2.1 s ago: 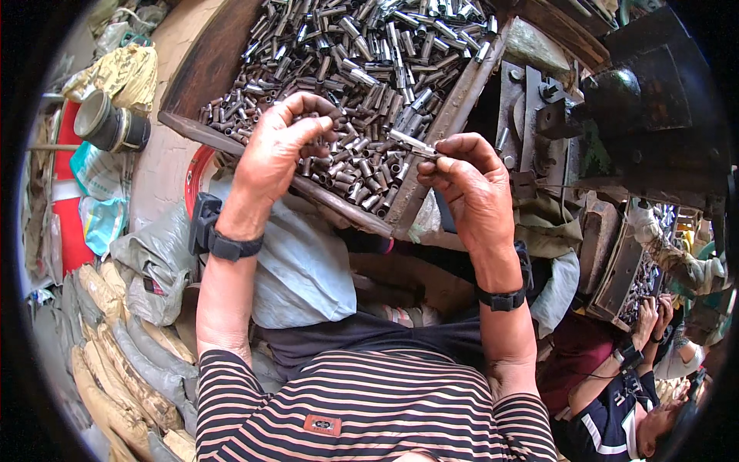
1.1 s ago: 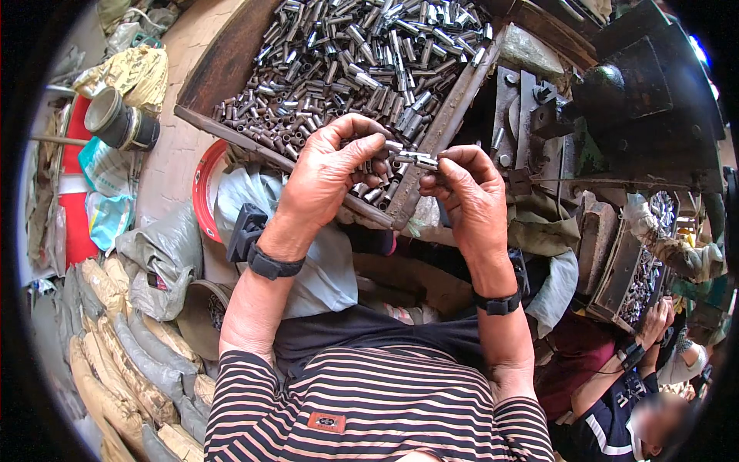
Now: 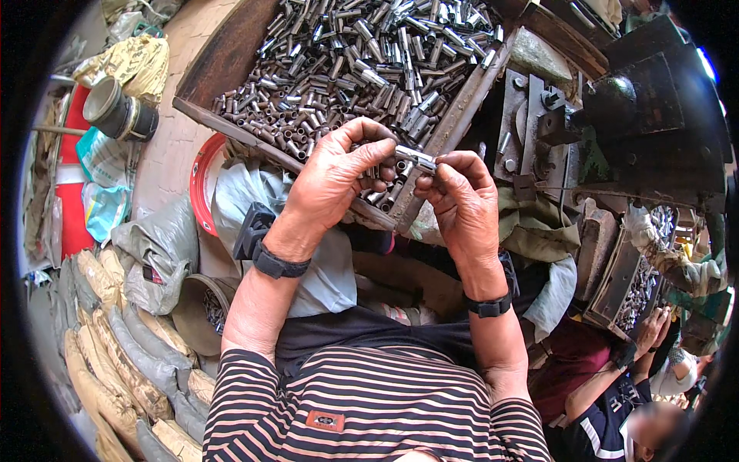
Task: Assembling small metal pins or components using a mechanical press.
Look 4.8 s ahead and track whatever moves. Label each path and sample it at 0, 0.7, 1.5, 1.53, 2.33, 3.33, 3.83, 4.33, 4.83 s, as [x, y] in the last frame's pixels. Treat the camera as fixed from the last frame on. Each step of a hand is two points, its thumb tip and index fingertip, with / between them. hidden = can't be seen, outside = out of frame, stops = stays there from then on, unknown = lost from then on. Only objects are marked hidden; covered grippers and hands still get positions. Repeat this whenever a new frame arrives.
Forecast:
shiny metal pin: [420, 159] [386, 136] hidden hidden hidden hidden hidden hidden hidden
short metal sleeve: [402, 151] [373, 127] hidden hidden hidden hidden hidden hidden hidden
shiny metal pin: hidden [425, 174] [431, 170] [432, 169] [422, 175] [476, 211] [477, 211] [508, 228] [517, 146]
short metal sleeve: hidden hidden hidden hidden [369, 134] [451, 199] [466, 199] [503, 224] [508, 138]
bunch of assembled metal pins: hidden hidden hidden hidden [347, 158] [420, 224] [438, 226] [481, 249] [485, 157]
left hand: [383, 140]/[389, 138] [363, 111]/[371, 121] [328, 86]/[321, 82] [330, 87]/[322, 80] [353, 125]/[357, 121] [431, 191]/[439, 185] [449, 193]/[453, 189] [505, 229]/[502, 228] [506, 137]/[503, 133]
right hand: [448, 167]/[446, 162] [442, 177]/[440, 171] [450, 172]/[447, 167] [450, 172]/[447, 167] [441, 180]/[438, 170] [503, 213]/[498, 215] [491, 220]/[485, 229] [511, 235]/[510, 248] [673, 286]/[676, 281]

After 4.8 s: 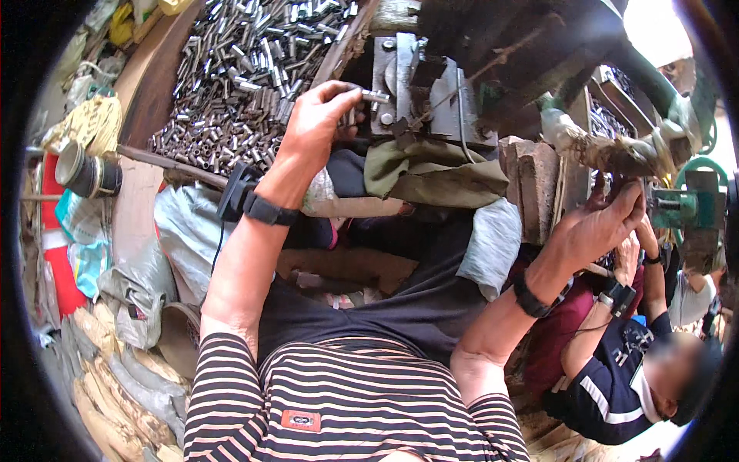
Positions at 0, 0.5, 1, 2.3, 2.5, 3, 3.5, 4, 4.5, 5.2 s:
cloth-wrapped green press handwheel: [624, 156] [646, 150] [635, 148] [644, 151] [612, 154] [649, 150] [624, 149] [645, 151] [639, 147] [635, 153]
shiny metal pin: [378, 97] [403, 60] hidden hidden hidden hidden hidden hidden hidden hidden
short metal sleeve: [365, 94] [391, 60] hidden hidden hidden hidden hidden hidden hidden hidden
bunch of assembled metal pins: [348, 118] [386, 80] hidden hidden hidden hidden hidden hidden hidden hidden
left hand: [358, 92]/[362, 91] [388, 56]/[390, 60] [408, 57]/[406, 59] [401, 52]/[401, 61] [404, 50]/[396, 51] [394, 49]/[395, 50] [400, 54]/[391, 56] [398, 55]/[394, 54] [407, 57]/[401, 64] [401, 58]/[406, 66]
right hand: [632, 185]/[637, 181] [656, 126]/[659, 122] [632, 123]/[636, 126] [640, 119]/[642, 102] [592, 124]/[596, 127] [647, 116]/[638, 108] [592, 128]/[599, 119] [632, 134]/[636, 109] [629, 128]/[624, 120] [635, 135]/[627, 122]

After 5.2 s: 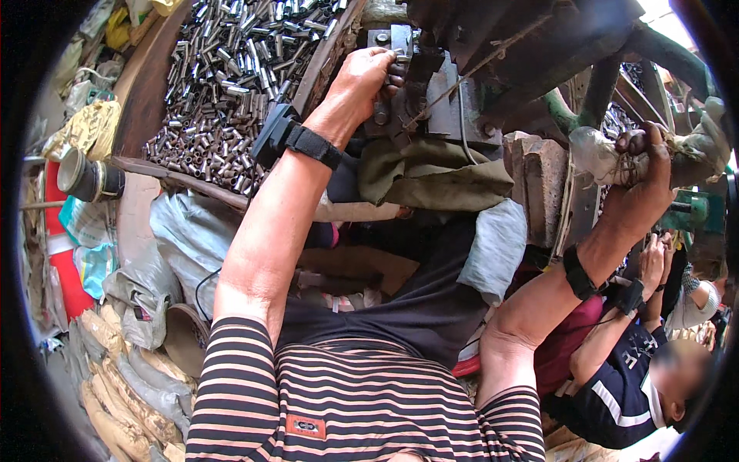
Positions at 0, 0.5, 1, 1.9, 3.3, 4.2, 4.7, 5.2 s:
cloth-wrapped green press handwheel: [652, 159] [637, 155] [662, 161] [638, 157] [628, 155] [616, 148] stops
left hand: [397, 51]/[403, 59] [407, 52]/[397, 56] [394, 51]/[375, 67] [403, 49]/[398, 61] [231, 132]/[228, 128] [219, 132]/[216, 126] [230, 130]/[222, 125] [203, 125]/[198, 126]
right hand: [651, 137]/[642, 122] [608, 140]/[616, 125] [662, 128]/[654, 120] [634, 132]/[634, 131] [590, 169]/[609, 156] [300, 122]/[310, 118] [256, 124]/[270, 121] [230, 117]/[239, 109]

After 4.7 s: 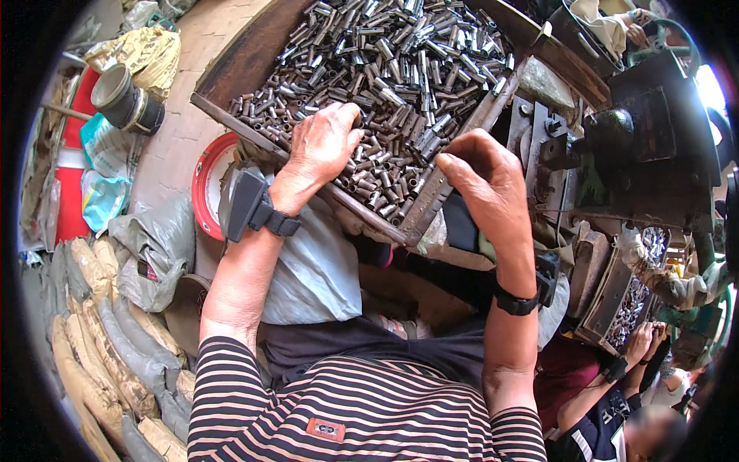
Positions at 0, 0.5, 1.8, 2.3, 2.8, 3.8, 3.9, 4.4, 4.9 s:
shiny metal pin: hidden hidden [415, 165] [432, 167] [416, 168] [403, 215] [396, 211] hidden hidden
short metal sleeve: hidden [339, 109] [392, 157] [410, 159] [397, 162] [390, 215] [387, 211] hidden hidden
left hand: [360, 130]/[351, 121] [339, 113]/[329, 110] [377, 147]/[384, 145] [394, 149]/[402, 143] [380, 155]/[389, 150] [387, 220]/[406, 203] [383, 210]/[399, 198] [316, 97]/[332, 101] [324, 108]/[322, 101]
right hand: [443, 159]/[449, 160] [384, 124]/[395, 119] [437, 169]/[435, 164] [450, 174]/[450, 168] [437, 174]/[437, 167] [421, 209]/[418, 202] [415, 209]/[411, 201] [381, 134]/[387, 126] [357, 102]/[358, 98]

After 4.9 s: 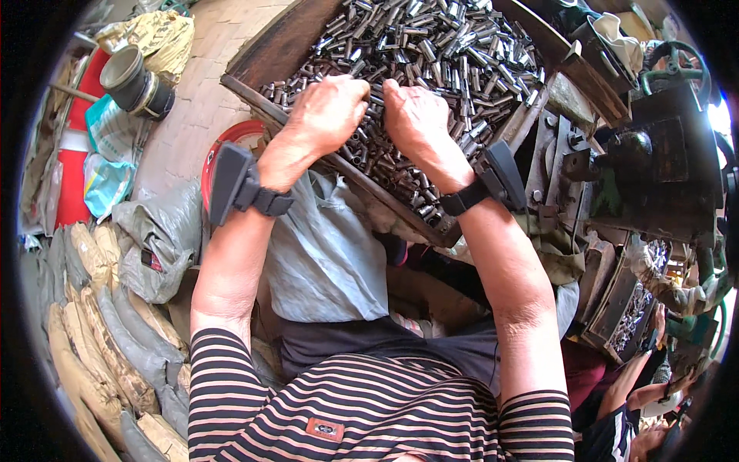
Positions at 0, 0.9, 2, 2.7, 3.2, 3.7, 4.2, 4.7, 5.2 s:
shiny metal pin: hidden hidden [449, 160] [469, 181] [478, 197] [396, 134] hidden hidden hidden
short metal sleeve: hidden hidden [410, 143] [454, 172] [468, 191] [387, 125] hidden hidden hidden
left hand: [363, 103]/[360, 96] [360, 121]/[354, 109] [403, 129]/[410, 129] [444, 161]/[447, 159] [462, 183]/[464, 177] [372, 111]/[396, 117] [388, 127]/[385, 124] [396, 119]/[386, 107] [395, 120]/[382, 110]
right hand: [395, 101]/[396, 97] [463, 160]/[472, 152] [460, 172]/[464, 162] [485, 191]/[483, 183] [491, 207]/[490, 202] [478, 177]/[484, 168] [444, 164]/[454, 155] [491, 177]/[485, 168] [496, 182]/[488, 174]

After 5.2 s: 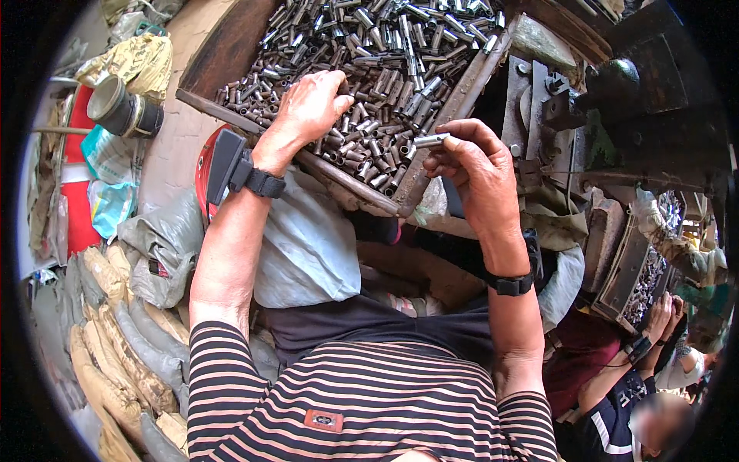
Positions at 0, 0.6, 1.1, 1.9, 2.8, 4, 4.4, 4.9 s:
shiny metal pin: [431, 140] [438, 138] [437, 181] [459, 181] [458, 156] [452, 166] [448, 180] [389, 119]
short metal sleeve: hidden [391, 128] [440, 156] [439, 151] [442, 155] [436, 157] [441, 176] [380, 110]
bunch of assembled metal pins: hidden [361, 149] [412, 171] [409, 171] [416, 172] hidden hidden [373, 133]
left hand: [346, 95]/[334, 88] [375, 116]/[378, 114] [424, 142]/[427, 139] [421, 142]/[424, 137] [429, 145]/[432, 141] [427, 145]/[428, 143] [437, 172]/[439, 163] [361, 96]/[385, 105]
right hand: [452, 138]/[441, 131] [455, 145]/[450, 133] [447, 176]/[445, 162] [471, 165]/[464, 158] [485, 155]/[481, 151] [467, 169]/[463, 182] [466, 178]/[458, 191] [459, 112]/[456, 124]

